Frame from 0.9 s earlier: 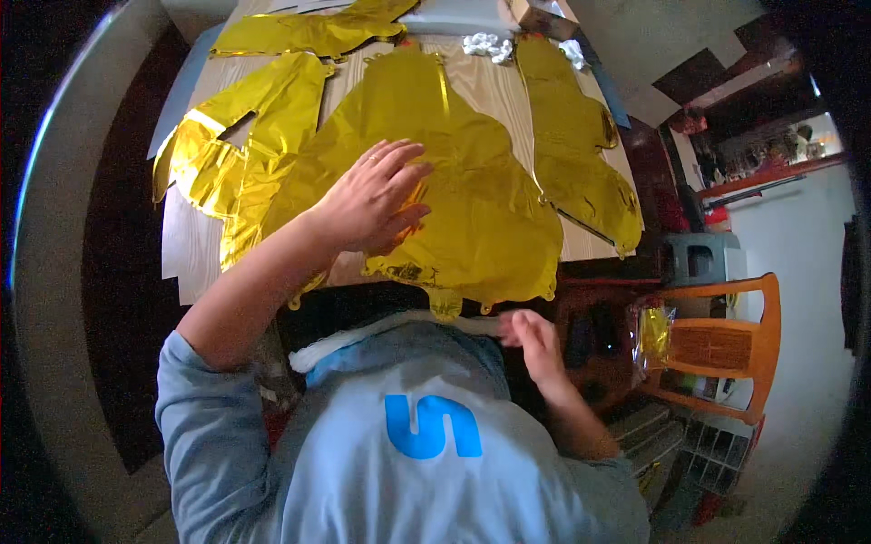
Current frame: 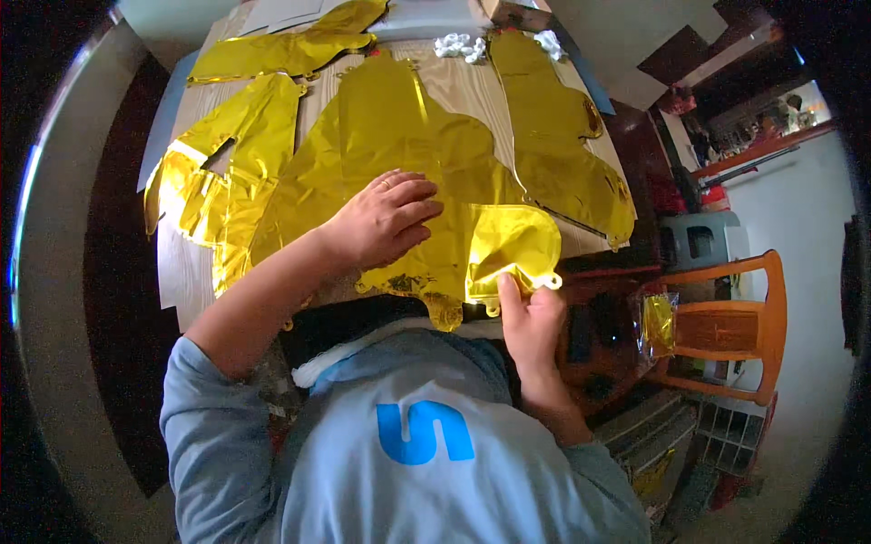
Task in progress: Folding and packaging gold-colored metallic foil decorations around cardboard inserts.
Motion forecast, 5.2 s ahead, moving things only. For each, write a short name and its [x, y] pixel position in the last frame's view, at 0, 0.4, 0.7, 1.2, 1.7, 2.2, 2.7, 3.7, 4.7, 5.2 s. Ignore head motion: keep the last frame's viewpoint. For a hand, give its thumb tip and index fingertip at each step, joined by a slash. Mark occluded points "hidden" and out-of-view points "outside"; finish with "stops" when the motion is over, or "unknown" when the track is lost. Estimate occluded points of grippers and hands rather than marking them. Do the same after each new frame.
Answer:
left hand: [424, 229]/[438, 207] [417, 234]/[433, 199] [415, 239]/[439, 199] [409, 230]/[438, 201] [424, 216]/[445, 189] [431, 232]/[450, 212] [430, 226]/[448, 203] [414, 185]/[422, 166] [358, 178]/[362, 155] [363, 183]/[366, 153]
right hand: [501, 272]/[503, 282] [429, 306]/[430, 282] [472, 267]/[467, 243] [456, 258]/[451, 228] [454, 261]/[447, 230] [463, 288]/[453, 261] [468, 294]/[453, 274] [442, 127]/[450, 114] [462, 136]/[479, 136] [460, 135]/[477, 133]

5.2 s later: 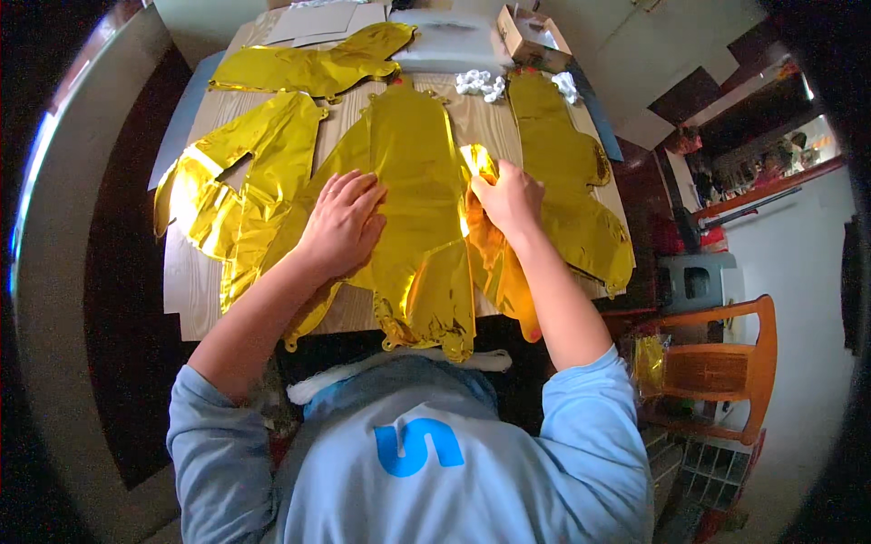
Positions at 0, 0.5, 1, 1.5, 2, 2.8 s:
large gold foil balloon: [416, 219] [415, 218] [414, 218] [417, 217] [404, 215] [398, 220]
left hand: [377, 217]/[382, 188] [406, 218]/[411, 187] [407, 220]/[409, 186] [401, 218]/[406, 184] [353, 241]/[344, 193] [344, 264]/[337, 211]
right hand: [474, 177]/[490, 175] [444, 181]/[448, 179] [454, 188]/[450, 162] [449, 200]/[446, 155] [442, 192]/[441, 149] [436, 197]/[433, 153]

